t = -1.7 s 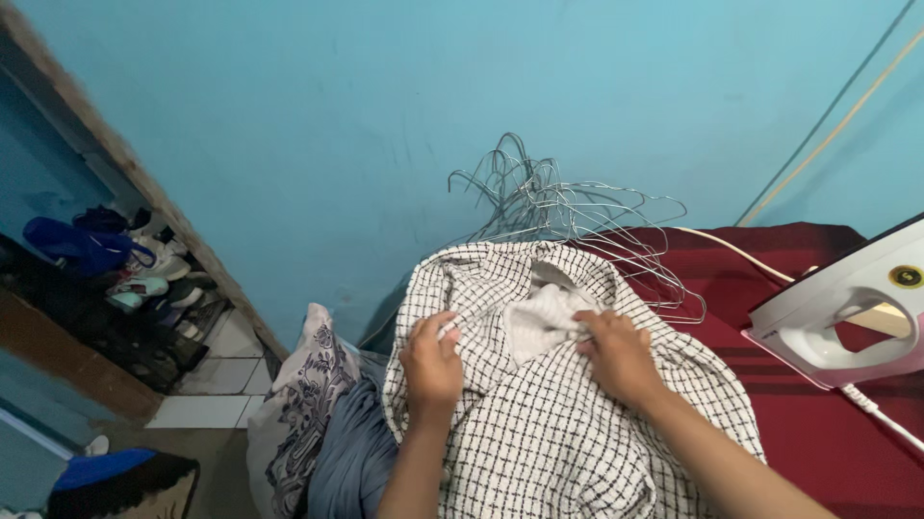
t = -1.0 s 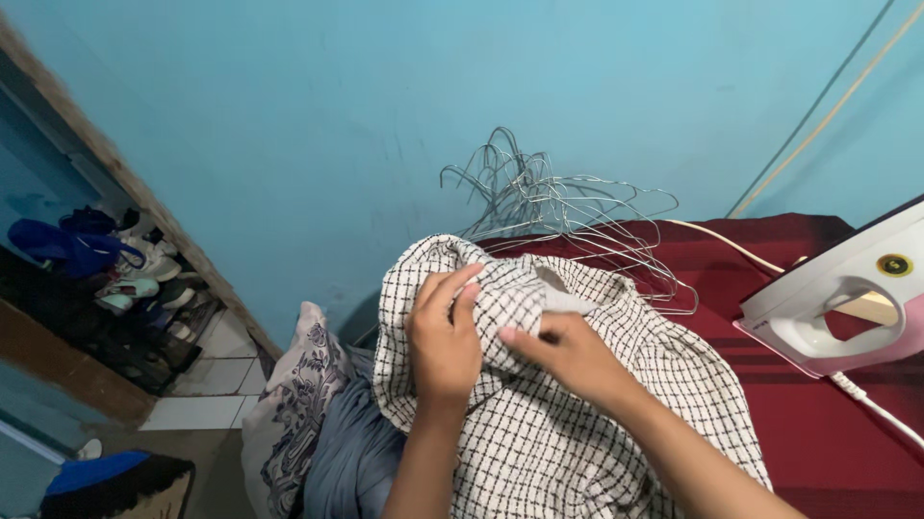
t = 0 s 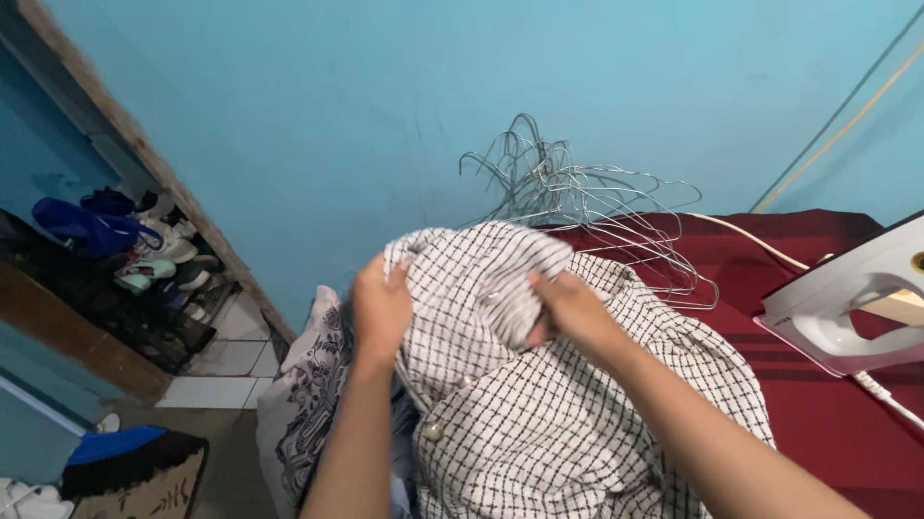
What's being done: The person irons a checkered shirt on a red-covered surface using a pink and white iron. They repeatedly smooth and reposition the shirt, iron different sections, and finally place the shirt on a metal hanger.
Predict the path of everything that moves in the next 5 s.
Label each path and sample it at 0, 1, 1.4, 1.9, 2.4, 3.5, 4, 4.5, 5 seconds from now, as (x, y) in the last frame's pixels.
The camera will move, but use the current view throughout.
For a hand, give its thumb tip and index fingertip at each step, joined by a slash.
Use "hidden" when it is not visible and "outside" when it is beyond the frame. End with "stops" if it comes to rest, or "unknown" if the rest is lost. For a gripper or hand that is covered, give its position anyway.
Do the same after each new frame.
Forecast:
white checkered shirt: (549, 389) (555, 390) (553, 398) (553, 391) (554, 375) (555, 373) (559, 380) (573, 390) (563, 384)
left hand: (404, 263)/(404, 261) (505, 419)/(551, 348) (609, 406)/(573, 330) (617, 428)/(570, 375) (623, 402)/(591, 340) (539, 338)/(538, 311) (545, 337)/(543, 309) (594, 339)/(574, 299) (607, 431)/(578, 327)
right hand: (528, 278)/(521, 301) (600, 288)/(592, 290) (609, 330)/(601, 318) (568, 281)/(565, 253) (608, 295)/(634, 268) (534, 487)/(518, 418) (617, 400)/(646, 374) (699, 380)/(714, 375) (612, 345)/(600, 324)

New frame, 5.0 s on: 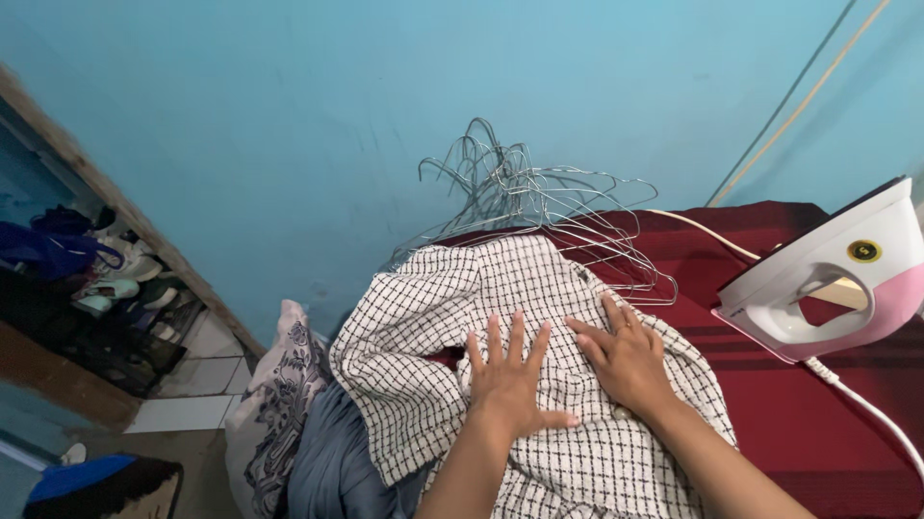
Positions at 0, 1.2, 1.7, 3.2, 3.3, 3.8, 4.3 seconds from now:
white checkered shirt: (534, 382) (540, 391) (539, 395) (518, 408) (522, 408) (521, 407) (515, 402)
pink and white iron: (829, 278) (829, 278) (794, 258) (520, 335) (525, 323) (529, 330) (527, 335)
left hand: (577, 426)/(547, 324) (567, 375)/(519, 304) (501, 305)/(497, 281) (474, 376)/(456, 378) (475, 384)/(456, 390) (476, 387)/(456, 396) (474, 353)/(444, 318)
right hand: (581, 341)/(569, 320) (810, 337)/(872, 335) (817, 266)/(826, 270) (500, 317)/(531, 301) (500, 304)/(538, 288) (498, 309)/(534, 288) (494, 313)/(532, 290)

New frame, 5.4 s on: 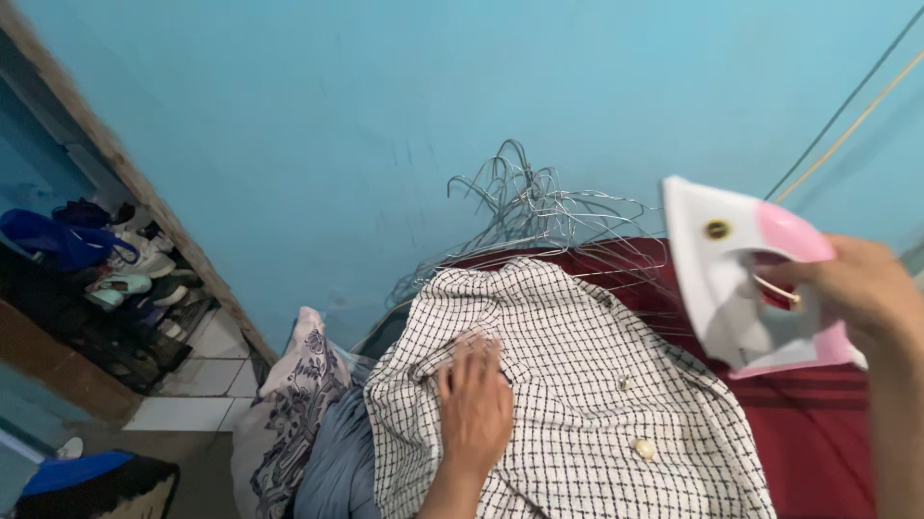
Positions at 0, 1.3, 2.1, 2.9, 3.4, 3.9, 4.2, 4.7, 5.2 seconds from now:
white checkered shirt: (556, 404) (554, 407) (538, 409) (600, 372) (571, 406) (606, 385) (559, 393) (591, 391) (562, 400)
pink and white iron: (754, 281) (894, 315) stops
left hand: (501, 373)/(490, 335) (460, 379)/(479, 385) (480, 352)/(469, 302) (346, 256)/(366, 262) (568, 393)/(551, 405) (499, 321)/(498, 304) (495, 332)/(471, 322) (539, 297)/(544, 236) (528, 239)/(511, 249)
right hand: (768, 271)/(767, 260) (670, 355)/(685, 342) (606, 351)/(623, 326) (785, 330)/(787, 304) (616, 387)/(638, 354) (731, 256)/(708, 262) (637, 335)/(654, 340) (649, 267)/(622, 284) (609, 370)/(594, 363)

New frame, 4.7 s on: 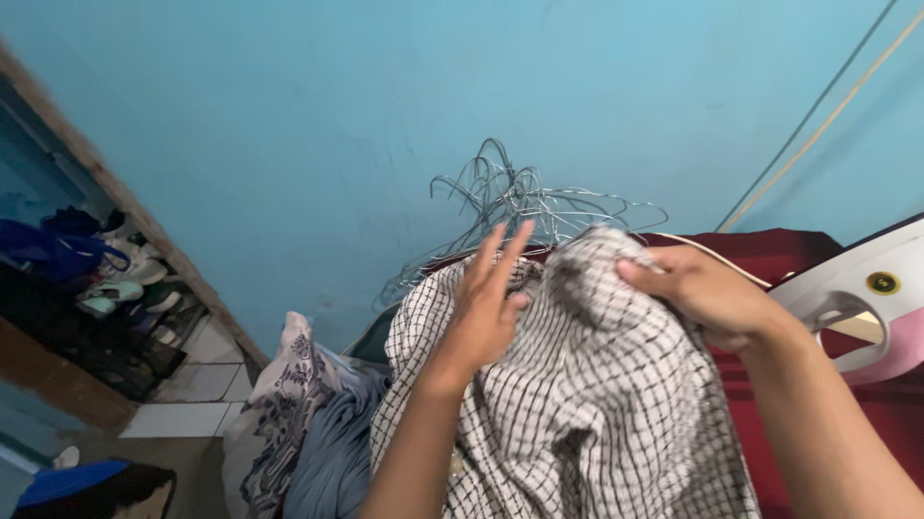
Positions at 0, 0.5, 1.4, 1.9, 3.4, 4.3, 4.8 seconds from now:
white checkered shirt: (570, 389) (545, 399) (509, 395) (517, 390) (504, 421) (497, 417) (511, 403)
pink and white iron: (858, 306) (858, 306) (858, 306) (858, 306) (520, 380) (538, 373) (612, 390)
left hand: (519, 297)/(521, 237) (507, 240)/(491, 251) (384, 280)/(355, 262) (502, 324)/(489, 284) (402, 324)/(392, 290) (417, 357)/(410, 314) (500, 355)/(477, 318)
right hand: (623, 265)/(599, 283) (589, 368)/(576, 361) (692, 348)/(688, 367) (772, 375)/(786, 383) (477, 383)/(507, 347) (503, 343)/(543, 322) (576, 357)/(618, 335)

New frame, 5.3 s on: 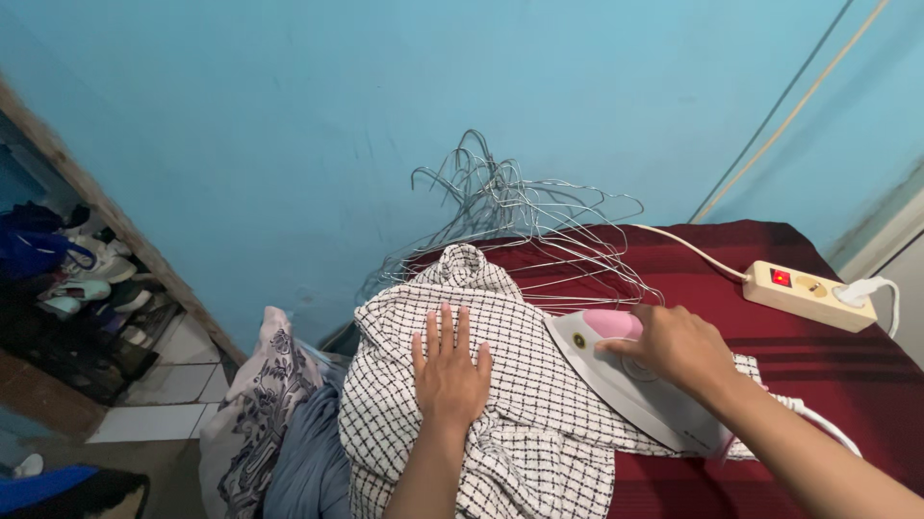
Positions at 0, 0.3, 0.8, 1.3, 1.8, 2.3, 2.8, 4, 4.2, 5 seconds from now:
pink and white iron: (638, 375) (675, 388) (668, 372) (683, 378) (690, 374) (800, 326) (830, 269) (820, 293) stops
left hand: (485, 343)/(461, 307) (486, 343)/(461, 306) (484, 341)/(460, 303) (483, 340)/(459, 301) (482, 341)/(458, 303) (485, 343)/(461, 304) (485, 342)/(461, 304) (483, 343)/(459, 308) (484, 344)/(458, 308) (511, 311)/(509, 269)
right hand: (596, 349)/(640, 328) (628, 348)/(673, 338) (623, 345)/(668, 323) (641, 358)/(687, 339) (656, 363)/(688, 331) (785, 302)/(813, 274) (870, 278)/(847, 287) (552, 352)/(576, 321) (557, 346)/(576, 320) (578, 330)/(554, 327)

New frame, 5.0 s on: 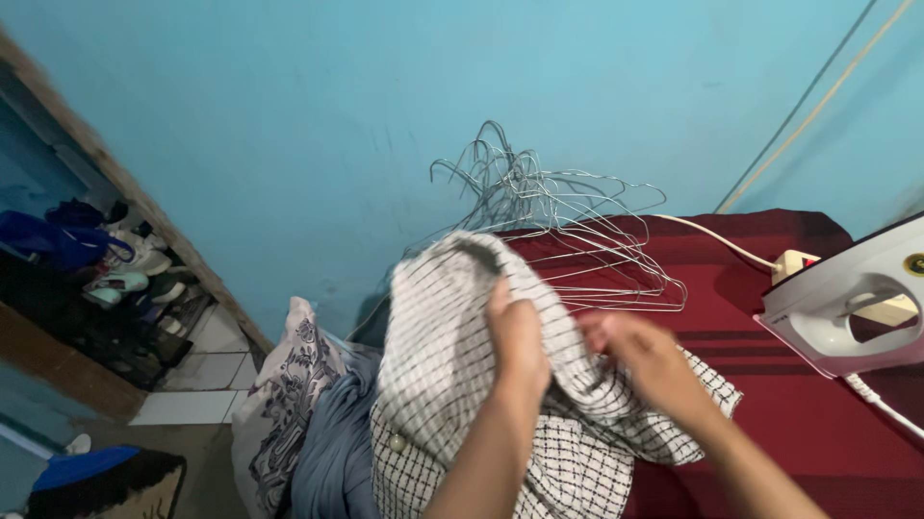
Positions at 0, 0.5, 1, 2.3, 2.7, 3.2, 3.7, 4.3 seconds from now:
white checkered shirt: (513, 389) (574, 364) (618, 396) (634, 400) (647, 415) (652, 419) (677, 417) (662, 415)
left hand: (531, 305)/(529, 263) (556, 308)/(575, 299) (460, 322)/(432, 311) (541, 359)/(525, 326) (616, 375)/(606, 341) (445, 354)/(429, 343) (552, 324)/(528, 285) (464, 428)/(462, 450)
right hand: (599, 325)/(575, 322) (758, 309)/(741, 300) (837, 351)/(862, 328) (740, 343)/(781, 320) (787, 344)/(821, 329) (677, 369)/(681, 366) (801, 392)/(813, 373) (660, 377)/(675, 349)

